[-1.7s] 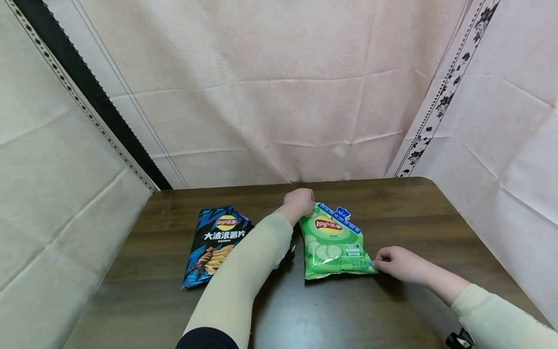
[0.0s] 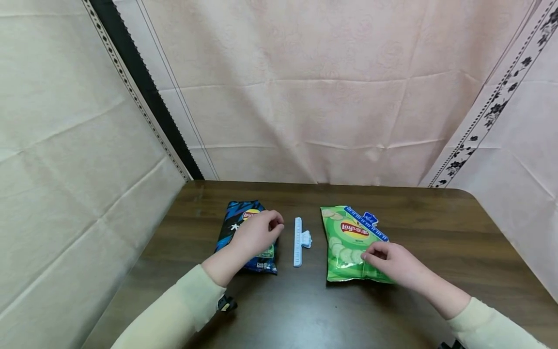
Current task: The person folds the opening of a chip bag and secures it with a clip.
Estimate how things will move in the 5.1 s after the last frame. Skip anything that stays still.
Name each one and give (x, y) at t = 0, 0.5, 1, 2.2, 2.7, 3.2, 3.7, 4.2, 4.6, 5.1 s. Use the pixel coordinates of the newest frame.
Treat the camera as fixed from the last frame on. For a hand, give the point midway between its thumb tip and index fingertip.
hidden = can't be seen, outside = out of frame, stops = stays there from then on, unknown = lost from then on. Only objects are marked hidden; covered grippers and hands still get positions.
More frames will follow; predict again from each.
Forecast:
black and blue Lay's chip bag: (248, 238) (248, 238) (248, 238) (249, 239) (248, 240) (247, 240) (248, 237) (247, 232) (248, 227) (247, 226)
left hand: (281, 226) (262, 215) (247, 208) (242, 204) (243, 205) (244, 200) (246, 192) (243, 183) (243, 179) (239, 182)
right hand: (360, 259) (340, 261) (312, 265) (273, 276) (273, 277) (274, 278) (275, 279) (275, 278) (276, 271) (274, 262)

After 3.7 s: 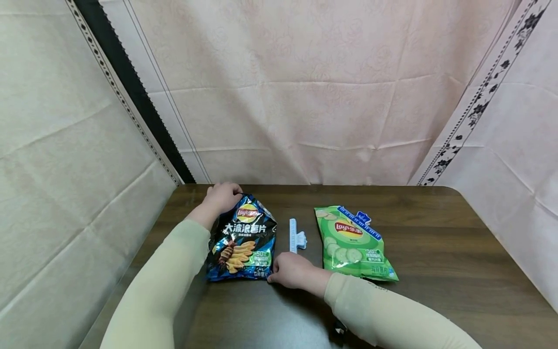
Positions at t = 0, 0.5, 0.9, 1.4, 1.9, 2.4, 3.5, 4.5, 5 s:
black and blue Lay's chip bag: (244, 239) (243, 234) (245, 229) stops
left hand: (240, 194) (237, 185) (237, 181) (234, 184) (231, 184) (233, 184) (235, 189) (234, 191) (235, 195)
right hand: (272, 281) (272, 280) (273, 273) (270, 264) (270, 259) (270, 258) (277, 240) (271, 226) (271, 227)

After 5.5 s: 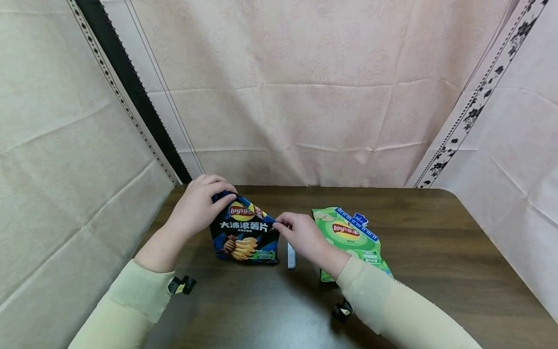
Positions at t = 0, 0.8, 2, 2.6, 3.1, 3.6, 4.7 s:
right hand: (271, 226) (273, 223) (275, 224) (293, 233) (296, 237) (298, 238) (294, 230)

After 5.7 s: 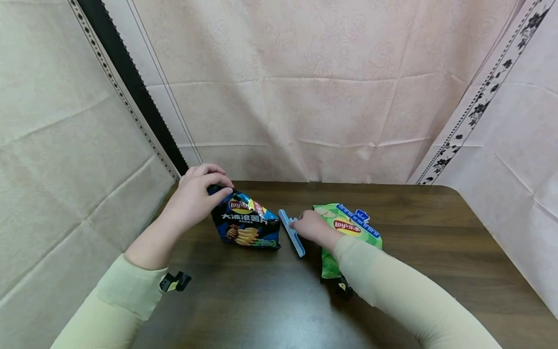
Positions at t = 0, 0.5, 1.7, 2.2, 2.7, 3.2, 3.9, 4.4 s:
light blue bag clip: (293, 232) (291, 218) (294, 208) (289, 209) (283, 221) (281, 223) (268, 217) (266, 215)
right hand: (292, 224) (292, 213) (299, 205) (294, 206) (287, 217) (284, 221) (274, 214) (271, 212)

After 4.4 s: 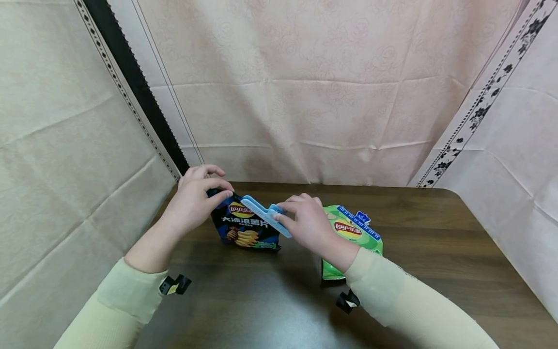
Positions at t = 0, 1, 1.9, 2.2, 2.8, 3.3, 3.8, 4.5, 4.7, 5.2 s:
light blue bag clip: (268, 215) (265, 213) (261, 213) (261, 213) (259, 212) stops
right hand: (273, 212) (269, 211) (265, 210) (265, 210) (263, 209) (262, 208) (261, 208) (260, 208) (260, 208) (269, 211)

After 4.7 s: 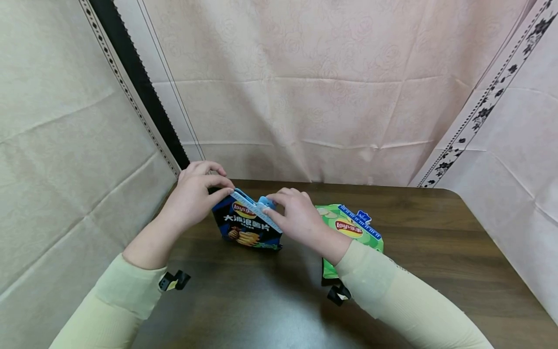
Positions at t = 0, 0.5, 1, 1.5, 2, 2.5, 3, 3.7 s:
light blue bag clip: (258, 208) (260, 207) (261, 205) (261, 205) (261, 203) (261, 202) (260, 198) (263, 195)
left hand: (229, 190) (229, 189) (231, 185) (232, 186) (231, 184) (232, 183) (232, 179) (235, 176)
right hand: (262, 206) (270, 209) (281, 233) (276, 248) (275, 249) (272, 247) (273, 249) (279, 261)

